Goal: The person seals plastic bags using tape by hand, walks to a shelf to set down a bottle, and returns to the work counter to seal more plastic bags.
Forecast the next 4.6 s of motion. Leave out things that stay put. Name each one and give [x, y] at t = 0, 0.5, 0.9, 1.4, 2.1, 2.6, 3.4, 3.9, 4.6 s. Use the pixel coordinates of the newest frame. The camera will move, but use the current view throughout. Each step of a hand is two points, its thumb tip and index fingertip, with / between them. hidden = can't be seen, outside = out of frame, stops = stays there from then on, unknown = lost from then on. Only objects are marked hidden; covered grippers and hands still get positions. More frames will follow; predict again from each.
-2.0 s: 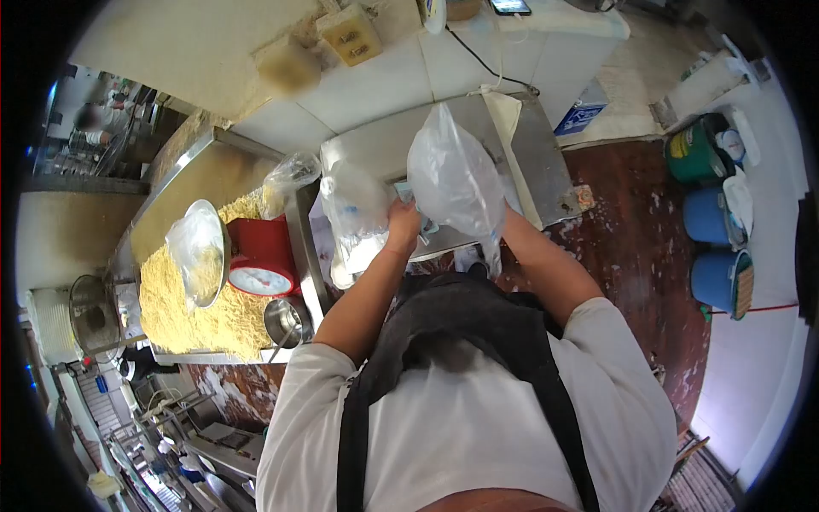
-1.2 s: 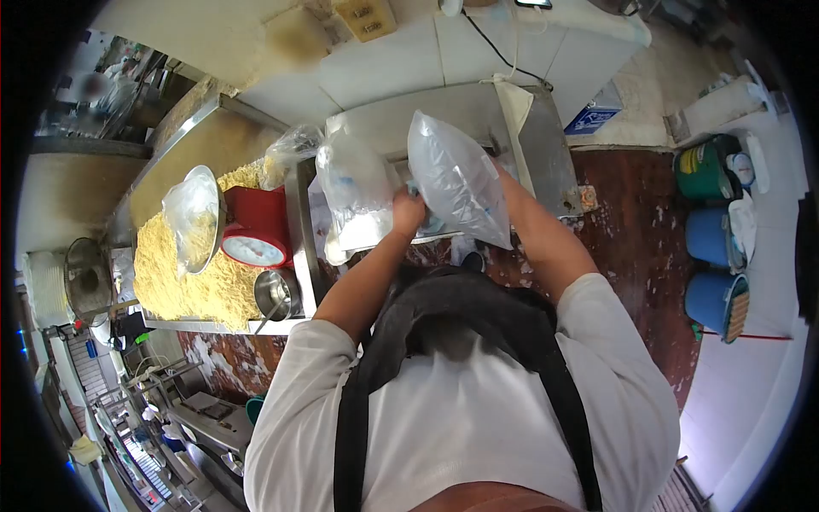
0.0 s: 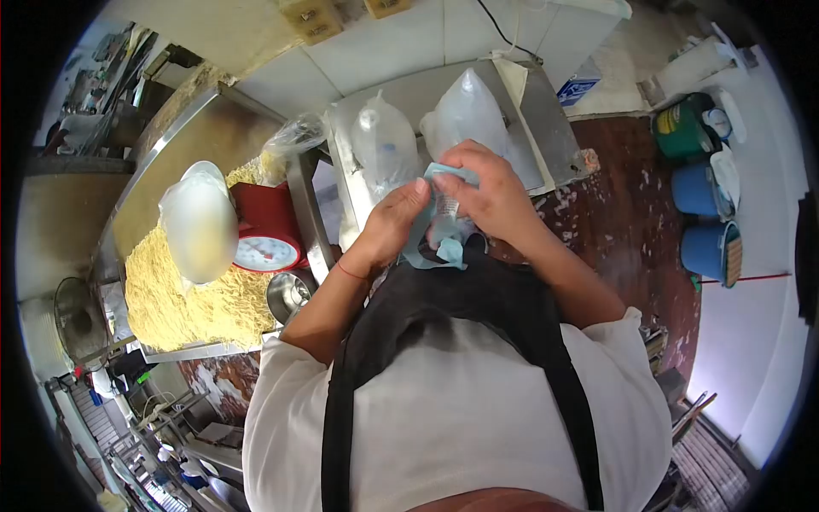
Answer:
light blue label backing strip: [433, 189] [384, 195] [377, 196] [345, 178] [358, 97] [362, 104] [261, 175] [430, 114] [412, 113]
clear plastic bag: [384, 143] [384, 143] [384, 143] [384, 143] [384, 143] [383, 142] [344, 107] [543, 187] [477, 139]
small white printed label: hidden [385, 175] [381, 190] [415, 148] [397, 135] [370, 123] [321, 104] hidden hidden
left hand: [425, 179]/[452, 186] [384, 196]/[394, 188] [385, 210]/[382, 204] [343, 200]/[350, 183] [379, 112]/[378, 110] [375, 118]/[365, 107] [253, 180]/[265, 171] [453, 142]/[455, 131] [441, 118]/[442, 125]
right hand: [440, 185]/[443, 165] [405, 193]/[401, 174] [388, 197]/[389, 183] [428, 147]/[429, 149] [399, 147]/[405, 122] [376, 171]/[400, 118] [436, 133]/[423, 127] [504, 131]/[486, 111] [504, 98]/[498, 100]

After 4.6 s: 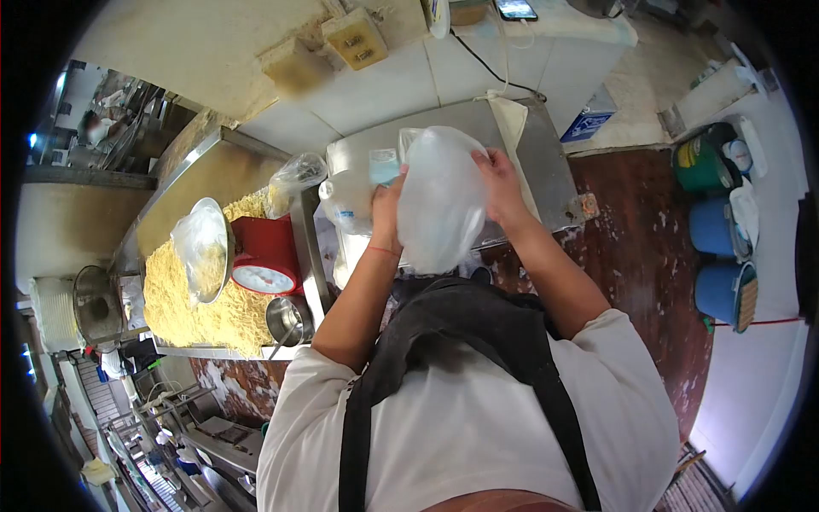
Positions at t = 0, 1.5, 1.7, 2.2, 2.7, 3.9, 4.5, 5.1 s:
light blue label backing strip: [384, 169] [430, 178] [424, 168] [357, 236] [298, 256] [317, 254] [311, 259] [318, 258]
clear plastic bag: [442, 198] [456, 201] [450, 187] [382, 208] stops
small white printed label: hidden hidden hidden hidden hidden [313, 226] [317, 243] [324, 244]
left hand: [411, 176]/[415, 179] [443, 199]/[435, 187] [441, 201]/[435, 195] [359, 259]/[363, 271] [288, 247]/[312, 238] [300, 244]/[318, 230] [306, 252]/[318, 243] [323, 267]/[323, 251]
right hand: [476, 153]/[471, 153] [454, 228]/[476, 186] [450, 228]/[464, 191] [440, 247]/[446, 210] [309, 266]/[297, 229] [311, 254]/[324, 207] [314, 260]/[308, 245] [322, 253]/[326, 247]

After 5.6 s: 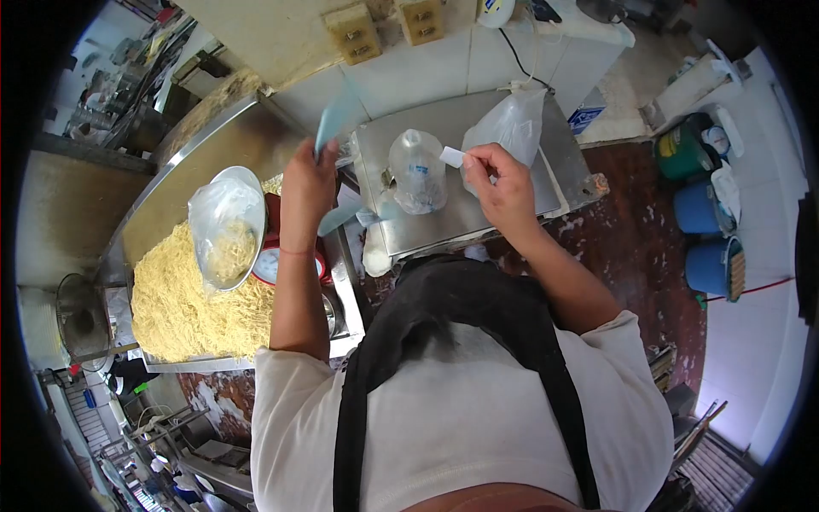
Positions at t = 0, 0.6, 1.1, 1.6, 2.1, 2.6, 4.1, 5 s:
light blue label backing strip: [328, 131] [411, 122] [400, 121] [408, 121] [413, 127] [420, 153] [451, 126] [460, 121]
clear plastic bag: [417, 173] [417, 173] [417, 173] [417, 173] [431, 172] [429, 180] [582, 219] [520, 99]
small white printed label: [452, 156] [439, 150] [420, 160] [420, 160] [433, 158] hidden hidden hidden
left hand: [341, 149]/[332, 149] [410, 139]/[398, 140] [395, 140]/[387, 136] [404, 140]/[396, 136] [416, 149]/[403, 133] [420, 178]/[400, 175] [470, 143]/[473, 155] [471, 129]/[469, 132]
right hand: [466, 162]/[469, 160] [453, 159]/[454, 153] [424, 160]/[427, 137] [429, 141]/[426, 134] [425, 176]/[444, 133] [446, 185]/[460, 146] [509, 170]/[492, 163] [524, 125]/[520, 118]

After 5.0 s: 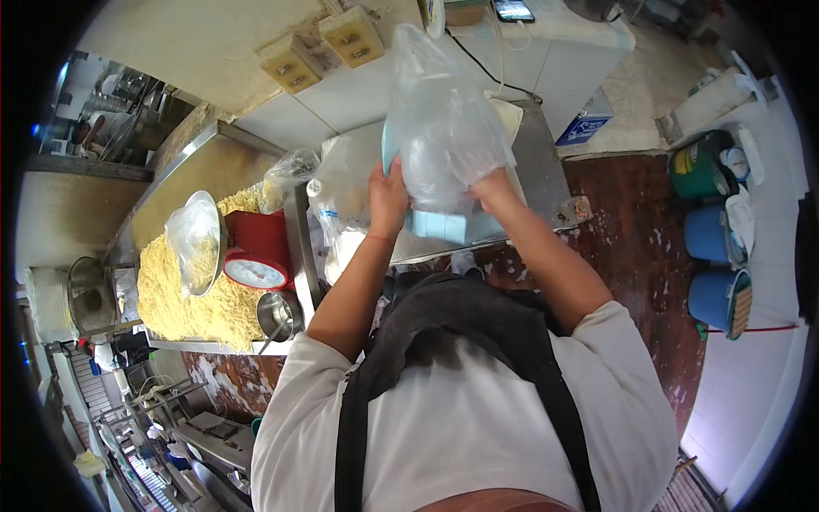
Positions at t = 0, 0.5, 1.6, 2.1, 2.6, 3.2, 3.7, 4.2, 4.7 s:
light blue label backing strip: [389, 151] [426, 242] [409, 191] [416, 186] [374, 213] [328, 234] [330, 228] [335, 248] [332, 259]
clear plastic bag: [444, 128] [453, 192] [463, 211] [444, 186] [420, 196] stops
small white printed label: hidden hidden hidden hidden hidden [322, 253] [321, 261] [325, 271] [328, 281]
left hand: [398, 161]/[402, 161] [421, 202]/[413, 195] [421, 194]/[422, 198] [430, 207]/[418, 183] [390, 235]/[391, 226] [319, 268]/[322, 258] [323, 265]/[324, 255] [325, 273]/[323, 269] [339, 290]/[336, 281]
right hand: [453, 157]/[457, 144] [453, 198]/[457, 177] [475, 187]/[479, 173] [437, 220]/[465, 163] [455, 235]/[470, 208] [333, 247]/[342, 244] [317, 272]/[312, 260] [325, 278]/[328, 271] [328, 275]/[333, 271]

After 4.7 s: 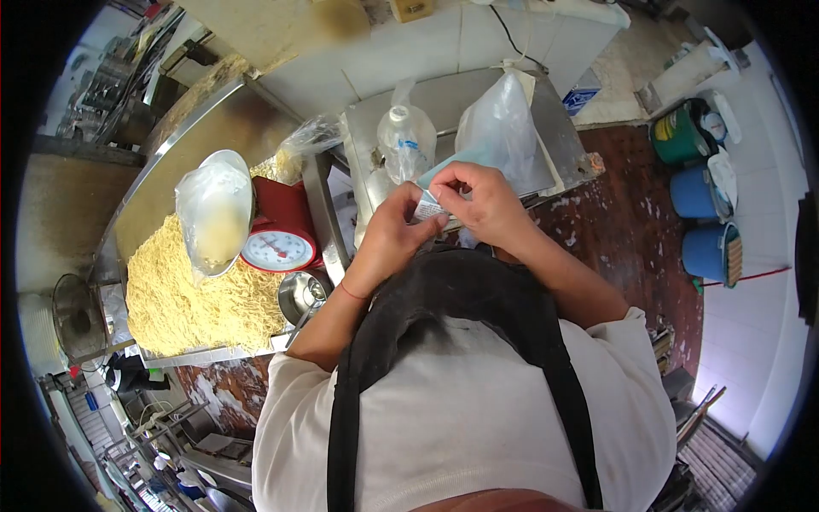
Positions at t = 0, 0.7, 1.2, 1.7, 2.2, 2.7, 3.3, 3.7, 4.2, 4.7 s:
light blue label backing strip: [435, 179] [353, 113] [396, 98] [399, 97] [391, 88] [379, 123] [430, 135] [429, 152] [330, 130] [450, 228]
clear plastic bag: [406, 136] [406, 136] [406, 136] [406, 136] [406, 136] [406, 136] [408, 139] [409, 137] [392, 106] [544, 179]
small white printed label: [429, 205] [445, 121] [423, 140] hidden hidden hidden hidden hidden [396, 90] hidden
left hand: [439, 216]/[432, 208] [338, 109]/[331, 91] [406, 102]/[391, 110] [407, 106]/[398, 108] [411, 109]/[393, 111] [365, 135]/[353, 140] [412, 165]/[393, 158] [411, 172]/[397, 155] [318, 123]/[304, 120] [441, 235]/[448, 196]
right hand: [437, 192]/[438, 191] [459, 118]/[460, 118] [429, 149]/[429, 139] [418, 120]/[421, 107] [432, 118]/[418, 118] [445, 131]/[439, 124] [447, 155]/[449, 136] [448, 159]/[450, 139] [451, 138]/[445, 145] [487, 141]/[474, 128]

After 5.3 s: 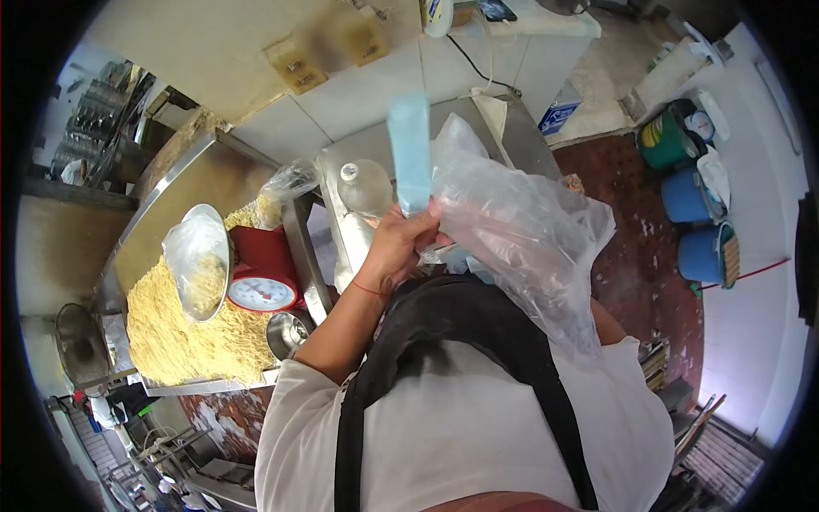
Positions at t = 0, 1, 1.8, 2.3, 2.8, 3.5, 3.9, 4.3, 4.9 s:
light blue label backing strip: [411, 166] [385, 130] [411, 177] [416, 192] [429, 165] [419, 180] [418, 201] [436, 182] [431, 186]
clear plastic bag: [527, 230] [512, 163] [474, 163] [473, 184] [477, 194] [463, 203] [467, 195] [465, 186] [471, 163]
left hand: [438, 199]/[442, 196] [412, 136]/[404, 109] [425, 183]/[430, 183] [439, 187]/[436, 182] [439, 174]/[436, 171] [431, 181]/[429, 187] [428, 210]/[419, 202] [456, 206]/[440, 185] [438, 190]/[441, 192]
right hand: [482, 181]/[470, 166] [498, 139]/[490, 129] [469, 161]/[465, 155] [474, 171]/[469, 166] unknown

